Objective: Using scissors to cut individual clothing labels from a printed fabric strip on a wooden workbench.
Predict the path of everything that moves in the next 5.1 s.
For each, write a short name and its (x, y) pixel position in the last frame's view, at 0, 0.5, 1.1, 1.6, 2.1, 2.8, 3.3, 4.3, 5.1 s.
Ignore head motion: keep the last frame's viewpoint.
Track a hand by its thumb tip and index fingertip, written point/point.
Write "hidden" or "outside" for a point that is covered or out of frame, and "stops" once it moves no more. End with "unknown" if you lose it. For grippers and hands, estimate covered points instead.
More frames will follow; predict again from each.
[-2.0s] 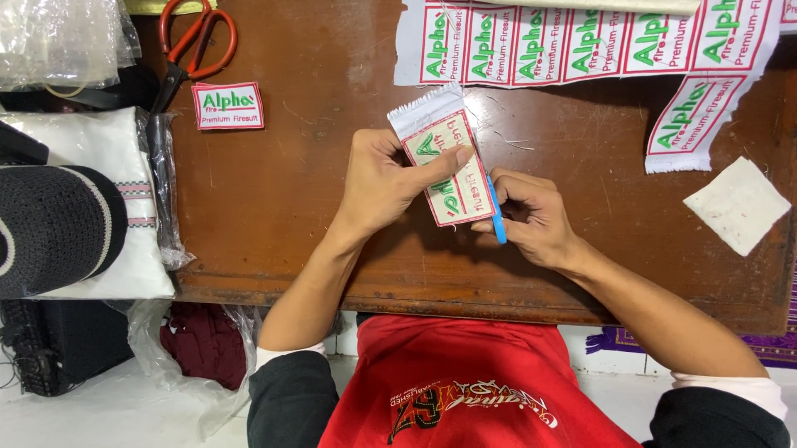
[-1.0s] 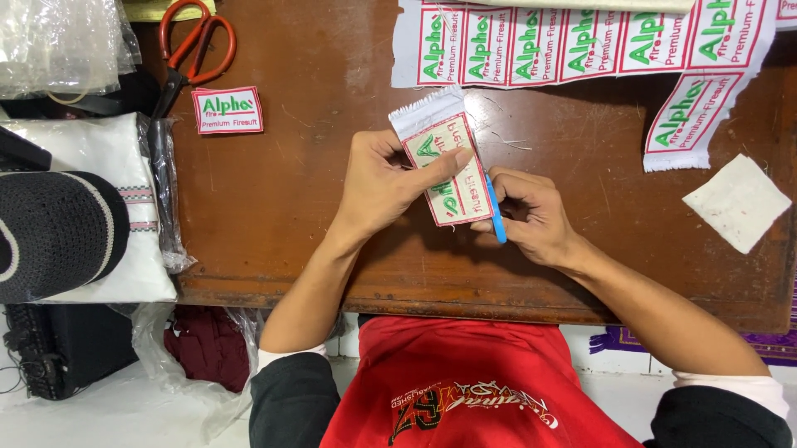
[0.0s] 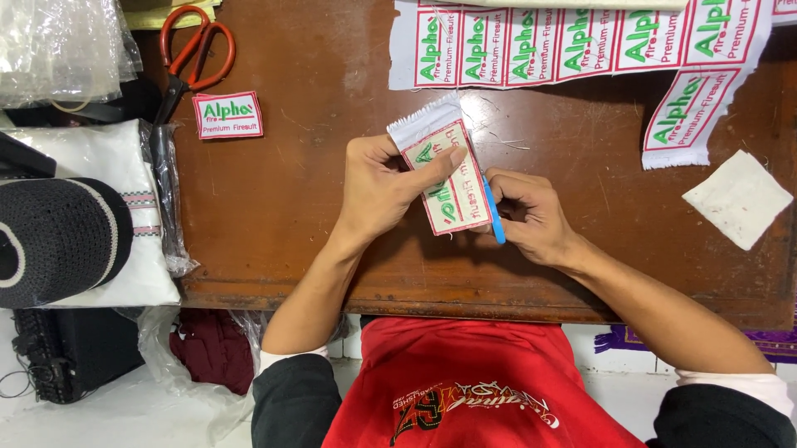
white Alpha label with frayed fabric end: (442, 167) (442, 166) (442, 166) (441, 170) (444, 170) (449, 175) (449, 176) (449, 176) (453, 185)
left hand: (463, 155)/(455, 142) (463, 153)/(454, 140) (467, 155)/(456, 142) (462, 151)/(451, 135) (462, 152)/(451, 135) (466, 156)/(457, 135) (465, 157)/(456, 137) (469, 148)/(459, 126) (473, 153)/(461, 127)

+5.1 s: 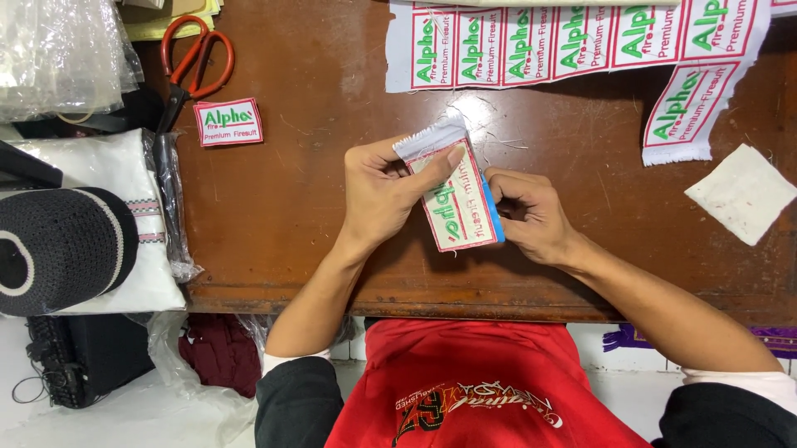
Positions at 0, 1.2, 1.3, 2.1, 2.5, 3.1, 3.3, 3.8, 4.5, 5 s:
left hand: (467, 154)/(455, 128) (472, 153)/(461, 128) (471, 151)/(460, 126) (470, 152)/(458, 129) (462, 143)/(449, 120) (457, 142)/(446, 122) (456, 142)/(445, 122) (460, 148)/(450, 126) stops

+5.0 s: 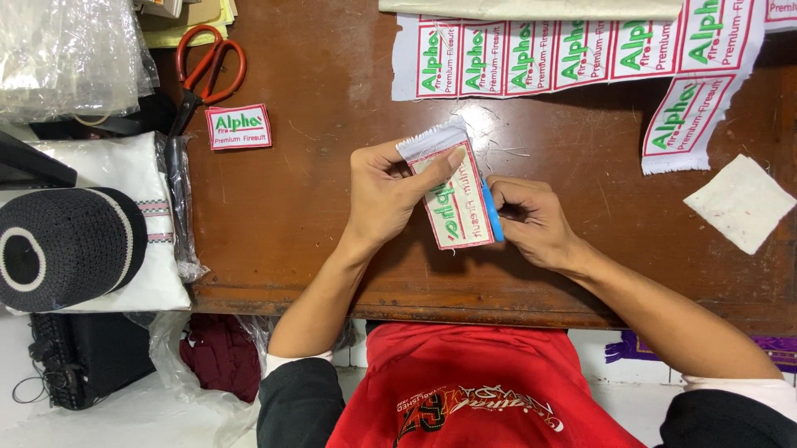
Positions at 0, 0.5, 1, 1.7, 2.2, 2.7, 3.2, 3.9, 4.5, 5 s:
white Alpha label with frayed fabric end: (448, 187) (450, 188) (419, 150) (391, 115) (429, 127) (449, 153) (453, 107) (451, 92) (418, 105) (416, 106)
small blue-handled scissors: (489, 203) (490, 203) (522, 156) (542, 141) (549, 134) (575, 118) (600, 111) (512, 157) (486, 181) (492, 173)
left hand: (467, 154)/(458, 133) (467, 158)/(458, 137) (431, 126)/(421, 120) (387, 110)/(378, 81) (409, 164)/(394, 166) (420, 170)/(403, 198) (428, 151)/(423, 164) (451, 125)/(390, 50) (443, 126)/(422, 98) (454, 140)/(426, 103)
right hand: (474, 224)/(499, 230) (471, 225)/(497, 228) (522, 188)/(523, 178) (518, 164)/(545, 160) (518, 155)/(545, 153) (536, 138)/(567, 146) (552, 129)/(572, 123) (484, 187)/(498, 178) (476, 210)/(491, 206) (474, 198)/(488, 193)

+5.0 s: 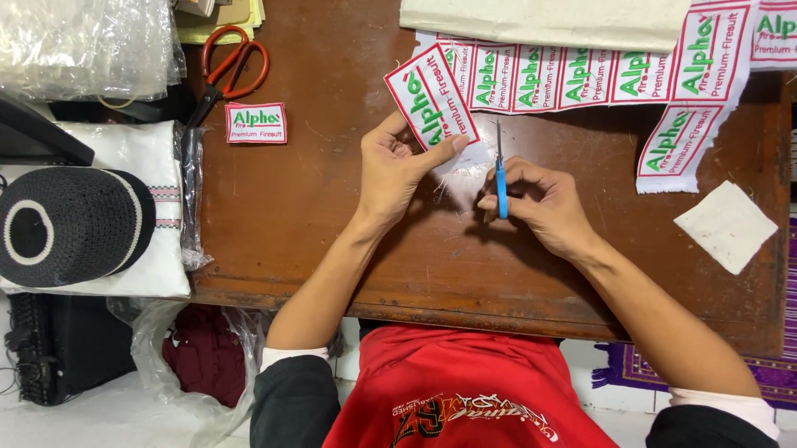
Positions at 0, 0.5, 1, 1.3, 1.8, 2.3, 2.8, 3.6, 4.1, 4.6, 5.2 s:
white Alpha label with frayed fabric end: (436, 109) (434, 111) (429, 114) (428, 113) (428, 114) (428, 113) (418, 110) (434, 109) (442, 157) (431, 170) (421, 169)
small blue-handled scissors: (501, 179) (503, 189) (498, 193) (493, 194) (491, 195) (492, 195) (498, 195) (497, 191) (506, 193) (501, 208) (493, 207)
left hand: (469, 143)/(445, 108) (467, 143)/(445, 110) (465, 147)/(446, 117) (463, 147)/(443, 117) (464, 143)/(443, 118) (465, 144)/(443, 122) (460, 136)/(442, 119) (453, 130)/(434, 117) (458, 165)/(452, 140) (445, 175)/(443, 171) (440, 167)/(404, 186)
right hand: (482, 202)/(496, 199) (486, 208)/(500, 209) (482, 209)/(500, 211) (474, 219)/(497, 217) (474, 219)/(498, 221) (472, 219)/(496, 222) (479, 212)/(499, 219) (481, 212)/(499, 213) (494, 221)/(513, 221) (491, 236)/(508, 232) (487, 238)/(519, 228)

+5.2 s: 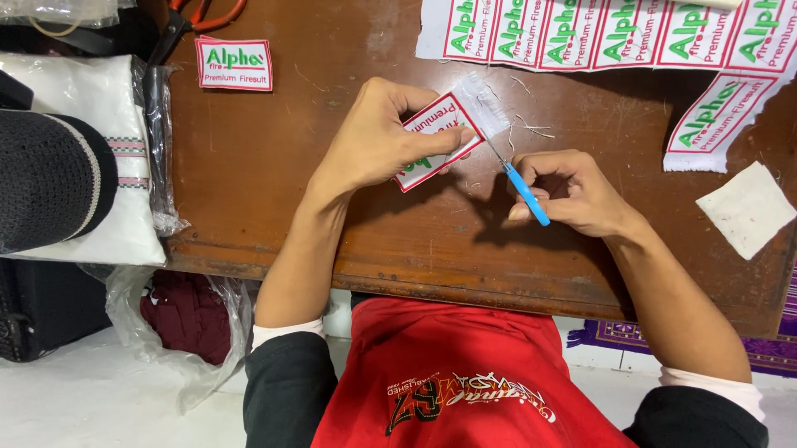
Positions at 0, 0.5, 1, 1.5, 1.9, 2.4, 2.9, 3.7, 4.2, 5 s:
left hand: (464, 132)/(422, 154) (468, 130)/(421, 151) (472, 131)/(417, 151) (481, 130)/(438, 156) (479, 149)/(459, 149) (474, 140)/(433, 158) (471, 141)/(442, 156) (471, 143)/(439, 159) stops

